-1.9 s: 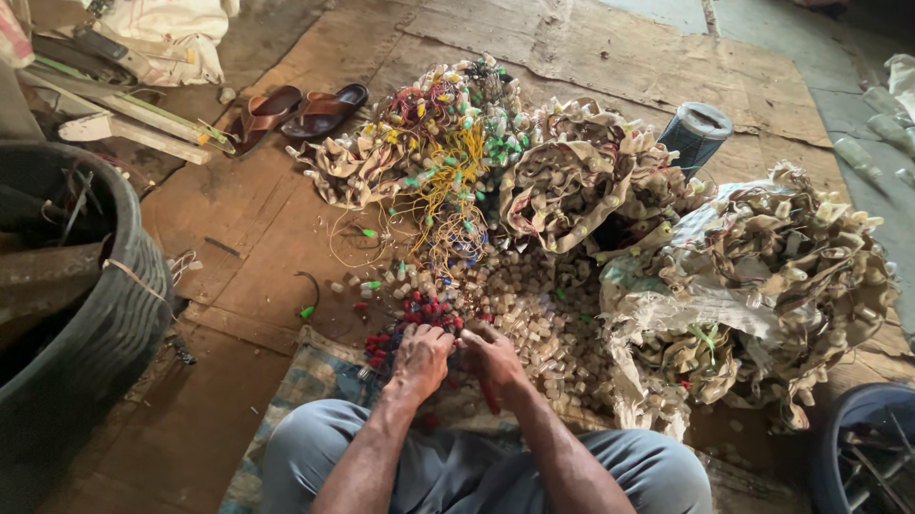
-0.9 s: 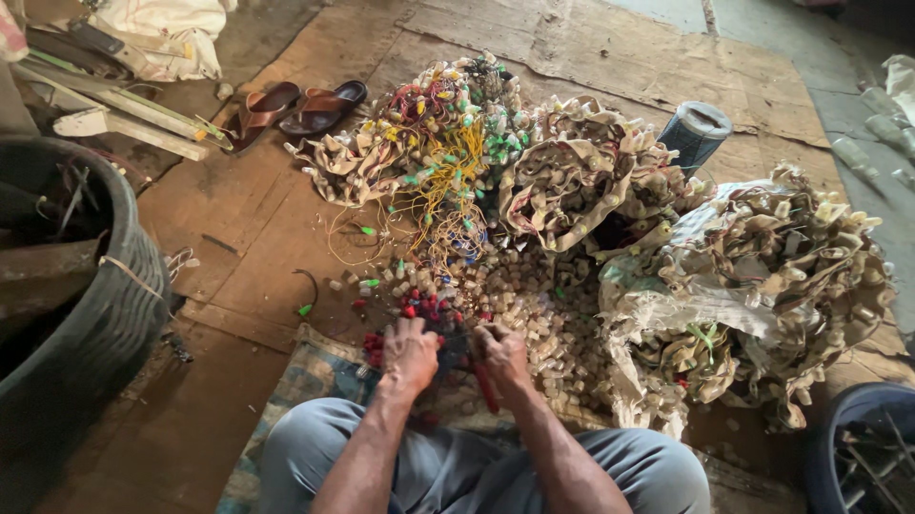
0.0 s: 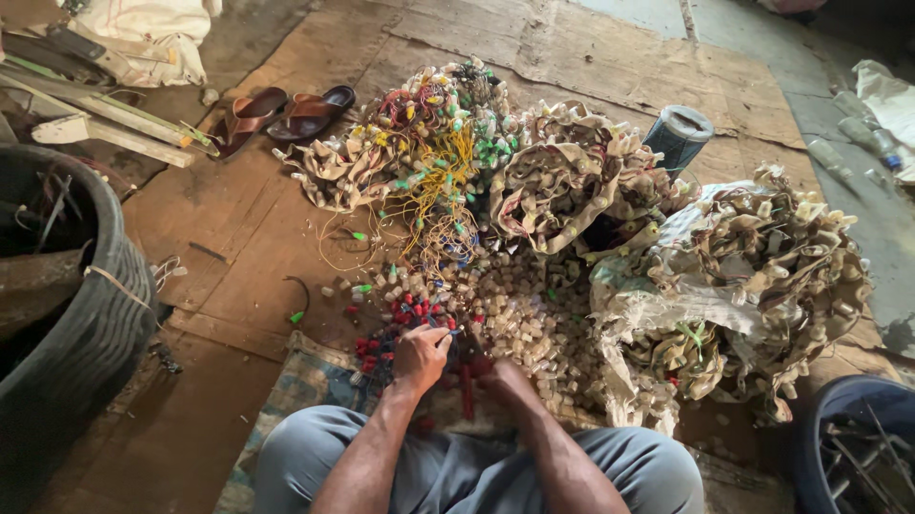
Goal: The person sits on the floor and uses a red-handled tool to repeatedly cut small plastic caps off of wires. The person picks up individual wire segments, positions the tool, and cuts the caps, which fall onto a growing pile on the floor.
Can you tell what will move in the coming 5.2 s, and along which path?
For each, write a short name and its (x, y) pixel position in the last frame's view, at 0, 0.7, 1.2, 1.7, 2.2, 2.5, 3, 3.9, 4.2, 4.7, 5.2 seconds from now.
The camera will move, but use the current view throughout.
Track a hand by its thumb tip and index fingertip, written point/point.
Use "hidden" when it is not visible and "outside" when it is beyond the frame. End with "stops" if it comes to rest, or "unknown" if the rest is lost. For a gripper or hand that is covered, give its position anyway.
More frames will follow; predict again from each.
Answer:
red-handled cutting pliers: (469, 373) (464, 356) (465, 356) (465, 354) (470, 345) (491, 332) (482, 367) (488, 391) stops
left hand: (449, 334)/(447, 329) (418, 307)/(417, 301) (419, 309)/(418, 304) (424, 314)/(423, 314) (423, 312)/(421, 308) (409, 302)/(412, 303) (410, 355)/(407, 345) (452, 351)/(457, 334) (450, 347)/(453, 337) stops
right hand: (478, 373)/(480, 377) (478, 390)/(468, 371) (480, 386)/(470, 367) (480, 386)/(472, 367) (459, 355)/(461, 367) (484, 343)/(486, 355) (479, 379)/(483, 385) (462, 337)/(456, 334) (466, 333)/(460, 336) (467, 335)/(463, 339) (496, 335)/(502, 309)

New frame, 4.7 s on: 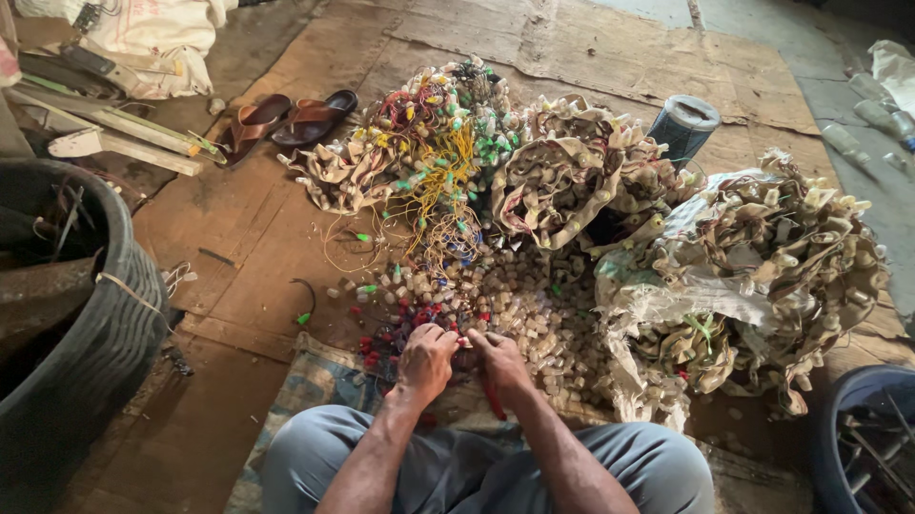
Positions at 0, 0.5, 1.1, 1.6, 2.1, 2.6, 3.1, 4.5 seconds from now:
red-handled cutting pliers: (490, 390) (490, 390) (490, 390) (490, 390) (491, 375) (483, 354) (468, 364) (495, 348)
left hand: (453, 345)/(453, 341) (454, 343)/(451, 342) (440, 348)/(450, 322) (444, 345)/(445, 332) (448, 332)/(446, 330) (432, 320)/(434, 321) (433, 318)/(431, 318) (407, 302)/(409, 302)
right hand: (471, 336)/(467, 340) (500, 334)/(506, 309) (464, 351)/(460, 340) (471, 337)/(470, 347) (485, 375)/(508, 361) (479, 381)/(477, 369) (474, 398)/(476, 382) (487, 355)/(490, 365)

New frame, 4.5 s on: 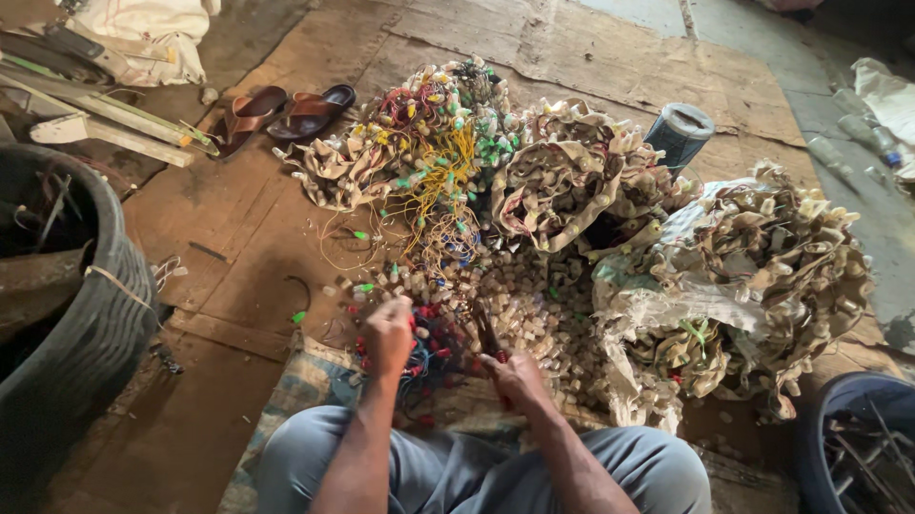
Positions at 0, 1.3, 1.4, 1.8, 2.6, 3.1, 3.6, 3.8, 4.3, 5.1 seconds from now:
red-handled cutting pliers: (493, 350) (485, 398) (485, 398) (485, 398) (485, 398) (485, 398) (485, 398) (485, 398) (489, 362) (474, 370)
left hand: (405, 301)/(406, 301) (457, 351)/(456, 338) (455, 347)/(454, 342) (454, 350)/(452, 342) (453, 348)/(457, 333) (448, 362)/(456, 335) (455, 343)/(458, 335) (448, 332)/(447, 331) (437, 323)/(436, 324) (429, 325)/(432, 321)
right hand: (483, 356)/(486, 366) (471, 335)/(462, 342) (468, 341)/(463, 340) (470, 344)/(466, 334) (470, 340)/(469, 330) (464, 347)/(460, 343) (476, 338)/(471, 327) (506, 376)/(506, 369) (490, 382)/(487, 383) (472, 397)/(473, 387)

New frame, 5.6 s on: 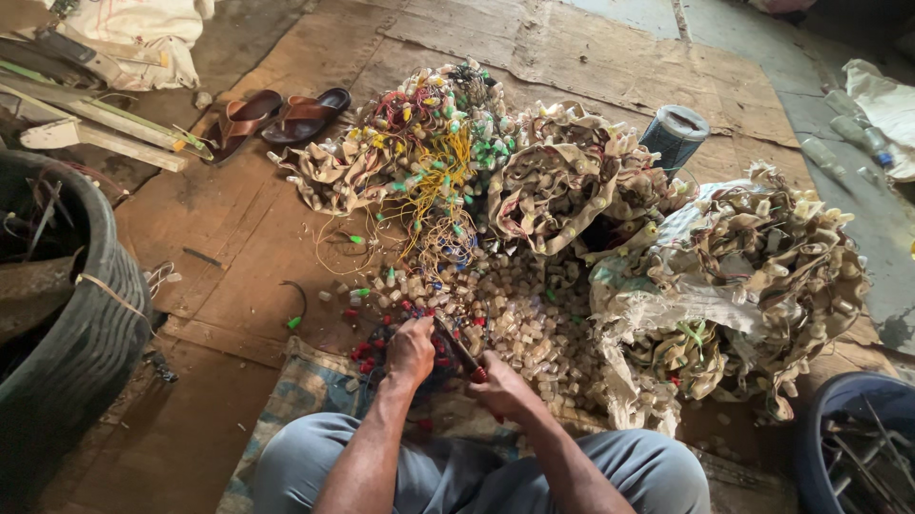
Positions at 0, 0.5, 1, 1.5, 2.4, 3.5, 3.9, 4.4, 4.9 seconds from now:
red-handled cutting pliers: (472, 367) (482, 368) (486, 355) (483, 382) (481, 394) stops
bundle of blue wire with red caps: (406, 353) (408, 357) (408, 357) (418, 351) (423, 338) (397, 357) stops
left hand: (429, 327)/(431, 321) (426, 322)/(428, 319) (368, 314)/(368, 308) (411, 344)/(405, 331) (402, 307)/(397, 296) (441, 348)/(447, 341) (446, 346)/(447, 341) (444, 348)/(448, 335) (450, 359)/(457, 335)
right hand: (470, 385)/(474, 379) (470, 353)/(470, 368) (479, 360)/(485, 373) (481, 390)/(487, 395) (475, 344)/(479, 339) (468, 335)/(457, 342) (472, 339)/(468, 340) (461, 345)/(456, 335) (461, 344)/(459, 341)

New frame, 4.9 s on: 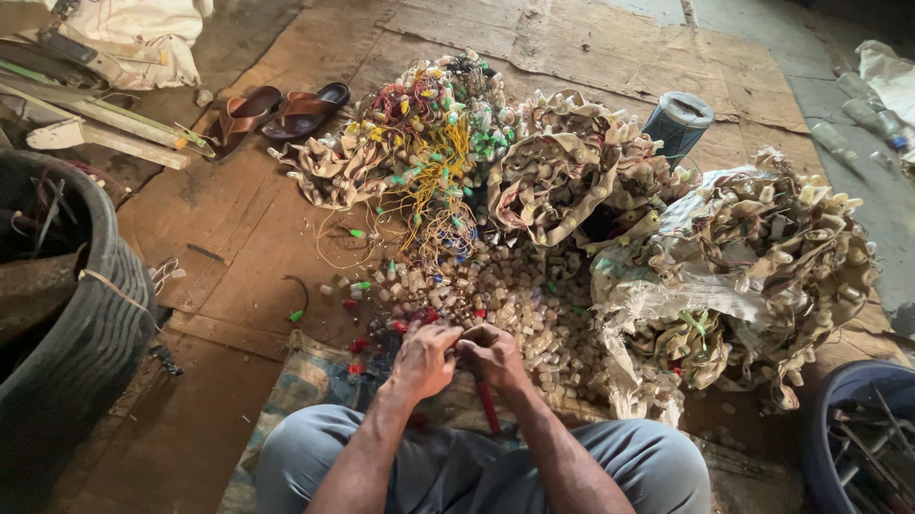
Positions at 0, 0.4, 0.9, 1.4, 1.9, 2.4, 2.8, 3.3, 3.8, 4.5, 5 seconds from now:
red-handled cutting pliers: (483, 390) (483, 390) (483, 390) (460, 363) (485, 355) (465, 358) (466, 358) (458, 352) (480, 344) (475, 384) (475, 384)
left hand: (451, 355)/(458, 330) (455, 344)/(455, 333) (438, 327)/(435, 328) (416, 311)/(415, 312) (410, 306)/(411, 311) (417, 309)/(417, 311) (422, 315)/(420, 318) (423, 314)/(422, 317) (371, 296)/(368, 292) (403, 305)/(395, 302) (454, 335)/(453, 326)
right hand: (461, 339)/(459, 336) (470, 331)/(465, 331) (493, 391)/(496, 387) (466, 396)/(466, 385) (495, 363)/(489, 357) (474, 385)/(475, 371) (473, 385)/(474, 373) (451, 368)/(451, 372) (472, 362)/(471, 363) (476, 360)/(486, 350) (467, 332)/(463, 330)

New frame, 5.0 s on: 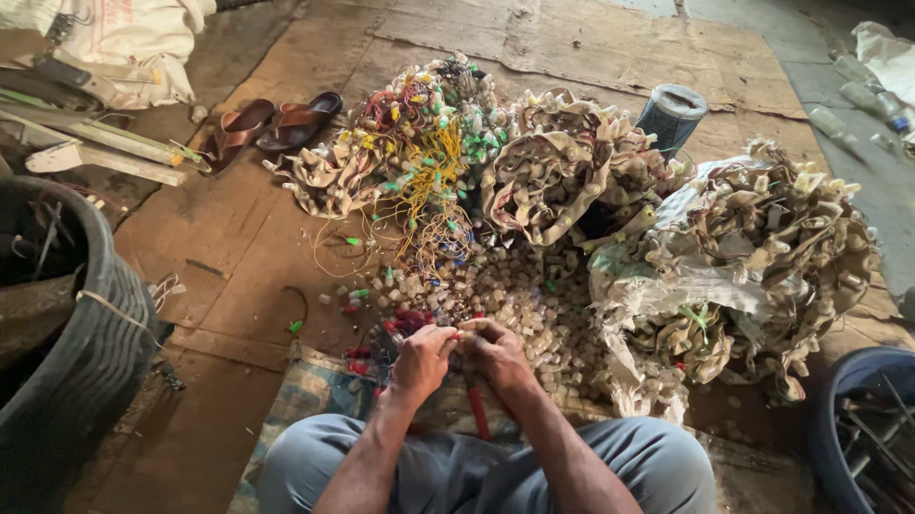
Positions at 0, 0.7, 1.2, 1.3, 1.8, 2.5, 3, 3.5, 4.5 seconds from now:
red-handled cutting pliers: (475, 393) (475, 393) (475, 393) (475, 393) (475, 393) (475, 393) (475, 357) (461, 365) (474, 361)
left hand: (455, 341)/(455, 332) (457, 340)/(455, 333) (454, 342)/(454, 333) (453, 341)/(457, 329) (449, 359)/(460, 332) (451, 331)/(448, 330) (415, 312)/(413, 310) (422, 314)/(421, 312) (353, 299)/(359, 304)
right hand: (469, 338)/(464, 336) (471, 335)/(466, 332) (498, 324)/(505, 311) (475, 336)/(473, 331) (466, 344)/(461, 342) (496, 383)/(500, 383) (480, 385)/(474, 373) (468, 394)/(466, 379) (472, 377)/(474, 378)

